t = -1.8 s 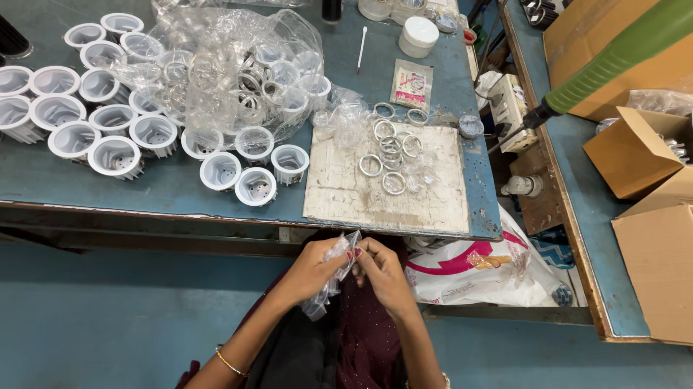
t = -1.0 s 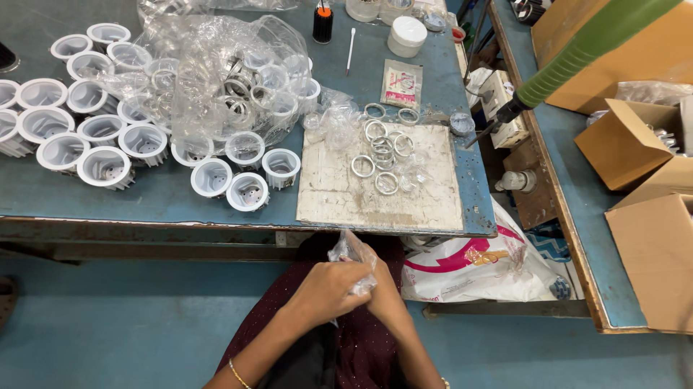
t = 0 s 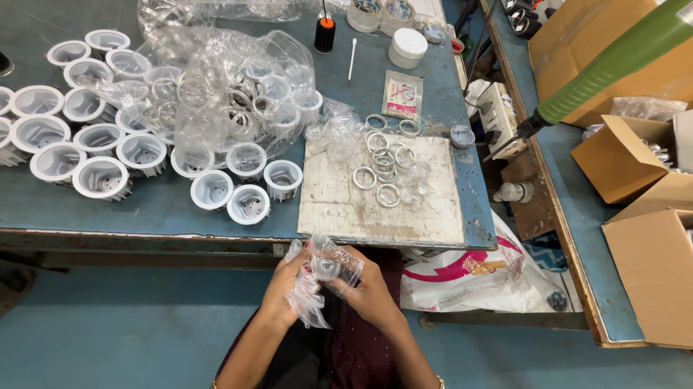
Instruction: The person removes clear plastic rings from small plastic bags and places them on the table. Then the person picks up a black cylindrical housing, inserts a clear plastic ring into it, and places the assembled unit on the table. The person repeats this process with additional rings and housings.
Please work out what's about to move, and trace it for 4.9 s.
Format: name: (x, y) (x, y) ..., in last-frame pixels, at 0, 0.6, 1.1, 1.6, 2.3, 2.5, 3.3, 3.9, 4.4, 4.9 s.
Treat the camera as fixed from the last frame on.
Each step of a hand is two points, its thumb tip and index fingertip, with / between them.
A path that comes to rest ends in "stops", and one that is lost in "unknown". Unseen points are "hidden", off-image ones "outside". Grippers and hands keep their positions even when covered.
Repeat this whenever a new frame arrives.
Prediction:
bunch of crumpled empty plastic bags: (305, 292) (307, 286) (269, 288) (251, 285) (274, 291) (299, 303) (310, 373) (307, 363) (308, 368) (302, 355)
small clear plastic bag: (334, 263) (324, 247) (296, 250) hidden hidden hidden hidden hidden hidden hidden
small clear plastic bag: hidden hidden hidden hidden (360, 190) (364, 286) (369, 364) (332, 315) (329, 320) (333, 311)
clear round plastic lens: (326, 266) (328, 257) (400, 173) (401, 158) hidden hidden hidden hidden hidden hidden
left hand: (305, 247)/(313, 245) (302, 234)/(314, 234) (278, 246)/(278, 244) (254, 262)/(256, 257) (285, 252)/(289, 258) (327, 275)/(330, 266) (352, 355)/(351, 354) (337, 331)/(336, 334) (340, 333)/(339, 334) (324, 318)/(331, 316)
right hand: (325, 280)/(325, 256) (323, 262)/(318, 241) (393, 175)/(394, 165) (395, 159)/(393, 147) (382, 184)/(376, 186) (377, 264)/(372, 264) (377, 347)/(375, 347) (358, 327)/(359, 321) (343, 323)/(334, 337) (344, 313)/(329, 325)

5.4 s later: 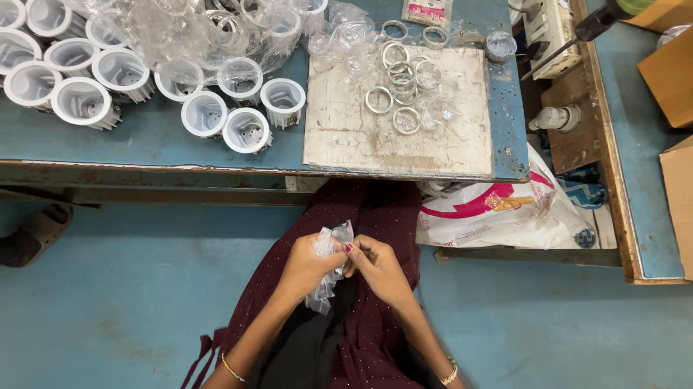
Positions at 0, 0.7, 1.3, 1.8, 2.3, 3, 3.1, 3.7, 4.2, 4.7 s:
bunch of crumpled empty plastic bags: (322, 282) (321, 284) (321, 285) (344, 254) (316, 260) (342, 157) (345, 149) (345, 147) (338, 146) (342, 154)
small clear plastic bag: (342, 239) (352, 244) (352, 246) (363, 235) (372, 232) (377, 146) (379, 136) (368, 134) (362, 135) hidden
small clear plastic bag: hidden hidden hidden hidden hidden hidden hidden hidden (351, 40) (396, 84)
clear round plastic lens: hidden hidden hidden hidden (354, 226) (404, 152) (405, 144) (436, 106) hidden hidden
left hand: (345, 253)/(344, 254) (348, 254)/(345, 256) (353, 250)/(347, 255) (357, 250)/(351, 235) (334, 221)/(339, 212) (352, 125)/(353, 137) (355, 115)/(357, 132) (369, 120)/(361, 131) (349, 109)/(339, 121) (360, 120)/(349, 130)
right hand: (352, 245)/(344, 257) (359, 250)/(352, 261) (361, 251)/(357, 264) (372, 245)/(366, 228) (368, 234)/(363, 220) (382, 148)/(387, 143) (383, 140)/(387, 138) (424, 103)/(429, 99) (354, 71)/(370, 54) (414, 79)/(408, 78)

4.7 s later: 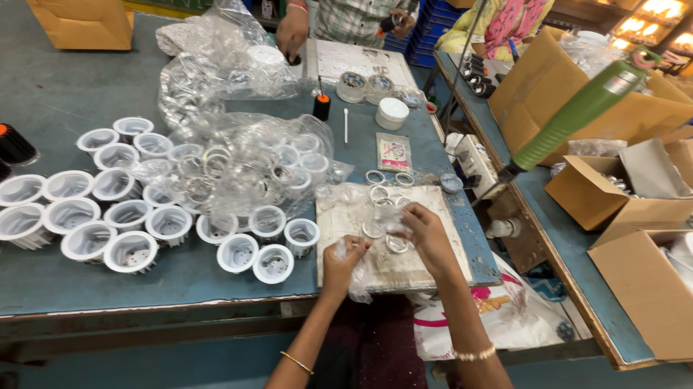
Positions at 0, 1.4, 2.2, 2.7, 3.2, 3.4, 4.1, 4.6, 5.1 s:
bunch of crumpled empty plastic bags: (353, 276) (364, 381) (364, 364) (394, 365) (348, 365) (342, 355) (271, 352) (275, 367) (348, 357)
small clear plastic bag: (390, 218) (391, 336) (382, 335) (383, 323) (396, 320) (382, 321) (296, 307) hidden hidden
small clear plastic bag: hidden (352, 194) (352, 194) (352, 194) (352, 194) (352, 194) (352, 194) (344, 199) (382, 315)
clear round plastic lens: hidden hidden hidden hidden (376, 318) (361, 326) (373, 228) stops
left hand: (365, 247)/(357, 255) (392, 340)/(387, 348) (366, 325)/(367, 343) (407, 359)/(399, 353) (367, 319)/(369, 321) (354, 313)/(353, 320) (271, 310)/(271, 308) (277, 331)/(276, 320) (367, 314)/(371, 300)
right hand: (403, 215)/(398, 213) (399, 333)/(390, 347) (392, 339)/(397, 353) (387, 342)/(378, 320) (395, 326)/(385, 309) (379, 328)/(372, 321) (366, 234)/(373, 228) (348, 203)/(350, 189) (392, 310)/(377, 298)

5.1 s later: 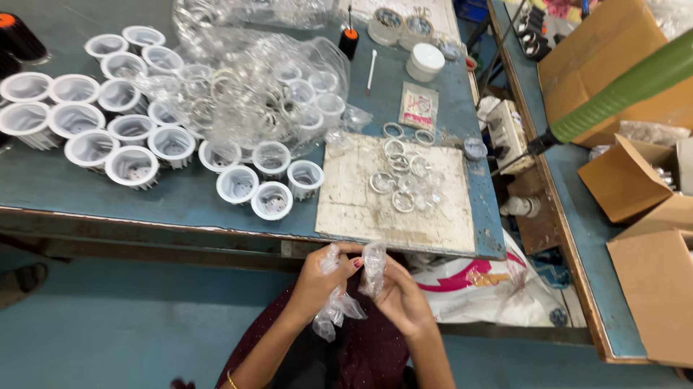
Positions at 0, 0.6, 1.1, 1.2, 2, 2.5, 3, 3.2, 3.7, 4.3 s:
bunch of crumpled empty plastic bags: (331, 300) (347, 308) (341, 309) (339, 305) (339, 319) (350, 314) (355, 303) (371, 325) (325, 300) (287, 279)
small clear plastic bag: (374, 268) (374, 284) (380, 280) (379, 285) (367, 290) (369, 287) (370, 279) (363, 280) (378, 273) (320, 233)
clear round plastic lens: hidden hidden hidden hidden hidden hidden hidden hidden (356, 270) (407, 226)
left hand: (358, 264)/(364, 251) (365, 279)/(363, 277) (366, 271)/(356, 275) (369, 278)/(360, 270) (367, 295)/(362, 295) (364, 287)/(356, 290) (369, 296)/(369, 279) (380, 328)/(384, 313) (346, 270)/(349, 264) (288, 241)/(290, 243)
right hand: (384, 265)/(371, 251) (384, 279)/(372, 265) (382, 285)/(378, 267) (381, 287)/(376, 270) (371, 288)/(368, 293) (373, 289)/(378, 293) (367, 296)/(365, 272) (368, 289)/(362, 265) (369, 277)/(366, 261) (402, 226)/(401, 215)

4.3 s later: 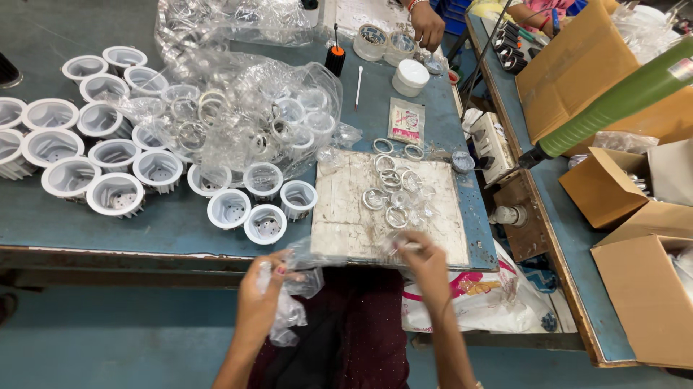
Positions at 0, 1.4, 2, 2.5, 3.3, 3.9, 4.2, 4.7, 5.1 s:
bunch of crumpled empty plastic bags: (284, 306) (294, 319) (328, 332) (341, 341) (331, 319) (362, 336) (333, 326) (341, 250) (343, 248)
small clear plastic bag: (327, 157) (380, 221) (379, 300) (368, 311) (361, 308) (359, 306) (382, 296) (377, 245) (362, 217)
clear round plastic lens: hidden hidden hidden hidden hidden hidden (366, 289) (407, 243) (420, 182)
left hand: (284, 266)/(286, 267) (310, 273)/(315, 258) (359, 301)/(359, 304) (369, 312)/(364, 314) (345, 293)/(337, 289) (379, 339)/(377, 322) (360, 291)/(361, 274) (353, 220)/(350, 230) (355, 226)/(354, 216)
right hand: (398, 244)/(397, 233) (385, 217)/(380, 220) (394, 312)/(393, 301) (373, 312)/(375, 312) (377, 315)/(382, 323) (359, 318)/(350, 294) (385, 294)/(371, 281) (408, 246)/(406, 236) (414, 178)/(415, 174)

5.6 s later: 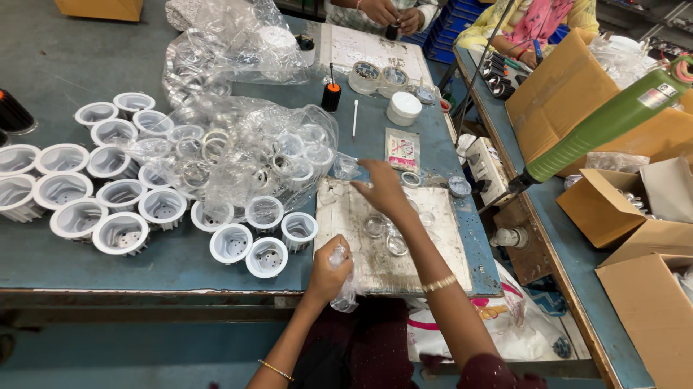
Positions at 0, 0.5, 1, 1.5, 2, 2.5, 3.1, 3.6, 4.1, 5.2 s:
bunch of crumpled empty plastic bags: (343, 283) (339, 285) (348, 363) (332, 370) (346, 383) (342, 361) (378, 382) (336, 374) (319, 361) (316, 357)
small clear plastic bag: (345, 166) (356, 180) (400, 337) (359, 333) (372, 346) (364, 338) (366, 344) (376, 338) (351, 327) (347, 337)
left hand: (349, 261)/(347, 259) (351, 253)/(356, 241) (377, 335)/(384, 333) (358, 345)/(355, 349) (371, 358)/(368, 365) (352, 340)/(342, 340) (387, 384)/(386, 364) (353, 329)/(350, 333) (310, 305)/(314, 305) (322, 306)/(322, 315)
right hand: (356, 185)/(360, 166) (365, 189)/(371, 180) (413, 338)/(416, 329) (389, 344)/(388, 338) (377, 347)/(373, 360) (373, 347)/(380, 355) (365, 359)/(359, 329) (368, 344)/(365, 326) (358, 336)/(356, 316) (362, 336)/(347, 305)

